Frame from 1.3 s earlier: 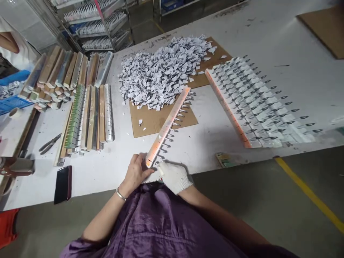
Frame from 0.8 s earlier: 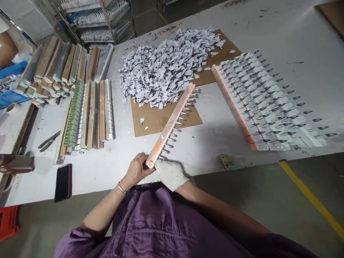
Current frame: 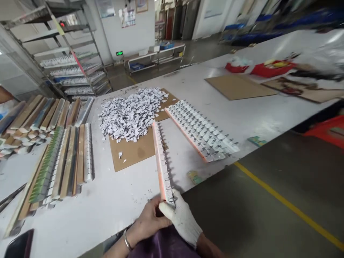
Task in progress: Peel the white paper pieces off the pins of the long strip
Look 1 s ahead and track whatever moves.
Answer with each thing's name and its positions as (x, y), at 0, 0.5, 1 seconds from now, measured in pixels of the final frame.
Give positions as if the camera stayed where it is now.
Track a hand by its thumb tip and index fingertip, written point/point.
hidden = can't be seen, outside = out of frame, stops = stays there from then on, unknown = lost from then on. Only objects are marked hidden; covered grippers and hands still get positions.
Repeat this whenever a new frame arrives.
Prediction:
orange-edged long strip with pins: (162, 163) (187, 145) (188, 139)
left hand: (175, 222)/(170, 208) (165, 197)/(166, 199) (164, 196)/(165, 199)
right hand: (163, 202)/(163, 195) (202, 178)/(202, 170) (206, 168)/(206, 160)

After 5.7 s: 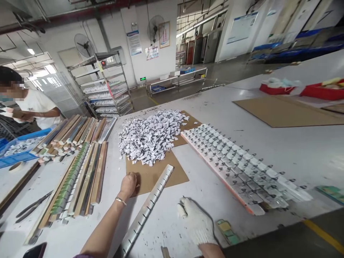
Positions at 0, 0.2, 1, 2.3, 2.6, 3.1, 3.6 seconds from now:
white slotted long strip: (147, 209) (147, 209) (147, 211) (141, 236) stops
small white piece: hidden (139, 184) (165, 197) (169, 209) (169, 224) (164, 225) (165, 225)
left hand: (134, 178)/(135, 180) (138, 182)/(141, 188) (161, 197)/(160, 193) (165, 207)/(168, 200) (171, 232)/(172, 229) (163, 224)/(162, 226) (163, 218)/(165, 224)

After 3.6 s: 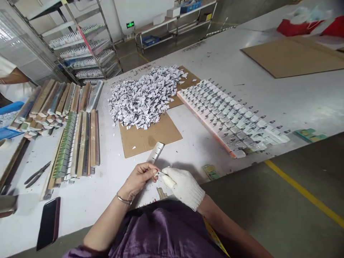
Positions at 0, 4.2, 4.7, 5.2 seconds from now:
small white piece: (159, 173) (163, 150) stops
left hand: (157, 169)/(159, 173) (153, 166)/(151, 159) (153, 167)/(152, 160) (151, 158)/(149, 152)

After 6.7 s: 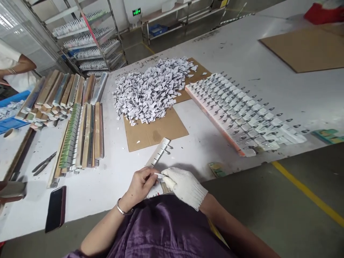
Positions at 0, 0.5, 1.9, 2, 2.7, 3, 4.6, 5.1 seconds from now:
white slotted long strip: (146, 173) (146, 173) (143, 180) (143, 177) (145, 162) stops
small white piece: (159, 176) (163, 180) (166, 150) (166, 148) (164, 138) stops
small white piece: hidden hidden hidden hidden hidden (154, 156) (161, 141) (161, 141)
left hand: (157, 175)/(160, 176) (160, 179)/(156, 183) (158, 163)/(156, 156) (157, 159)/(155, 154) (145, 121)/(145, 122) (152, 153)/(150, 156) unknown
right hand: (164, 176)/(163, 180) (167, 183)/(170, 190) unknown

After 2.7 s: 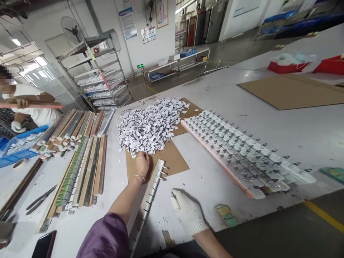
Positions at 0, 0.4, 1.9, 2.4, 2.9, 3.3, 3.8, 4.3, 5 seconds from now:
white slotted long strip: (147, 202) (147, 202) (147, 202) (147, 202) (144, 214) stops
small white piece: hidden (156, 195) (163, 177) (163, 177) (163, 180) stops
small white piece: hidden hidden hidden hidden hidden hidden hidden (131, 173) (153, 217)
left hand: (147, 155)/(148, 155) (153, 192)/(151, 195) unknown
right hand: (175, 198)/(169, 192) (164, 199)/(157, 186) unknown

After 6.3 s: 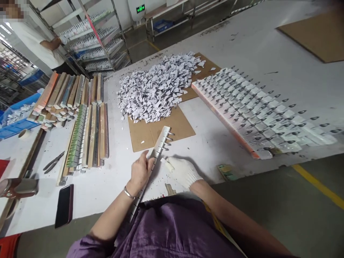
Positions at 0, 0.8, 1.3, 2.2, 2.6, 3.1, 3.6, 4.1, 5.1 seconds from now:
white slotted long strip: (149, 170) (148, 172) (148, 171) (148, 171) (148, 171) (148, 171) (147, 173) (147, 172) (150, 162)
small white piece: (163, 159) (166, 150) stops
small white piece: hidden hidden hidden (155, 164) (161, 176) (160, 177) (162, 158) (162, 156) (163, 151)
left hand: (156, 161)/(153, 155) (157, 162)/(155, 157) (135, 125)/(135, 125) (151, 166)/(152, 166) (157, 175)/(157, 178) (157, 177)/(160, 178) (157, 164)/(152, 157) (156, 164)/(153, 160) (142, 119)/(144, 120)
right hand: (166, 163)/(167, 167) (164, 159)/(165, 159) (170, 163)/(165, 158) (156, 168)/(154, 171) (165, 178)/(165, 182) (164, 177)/(168, 184) (164, 163)/(165, 165) (162, 162)/(162, 164) (164, 160)/(159, 153)

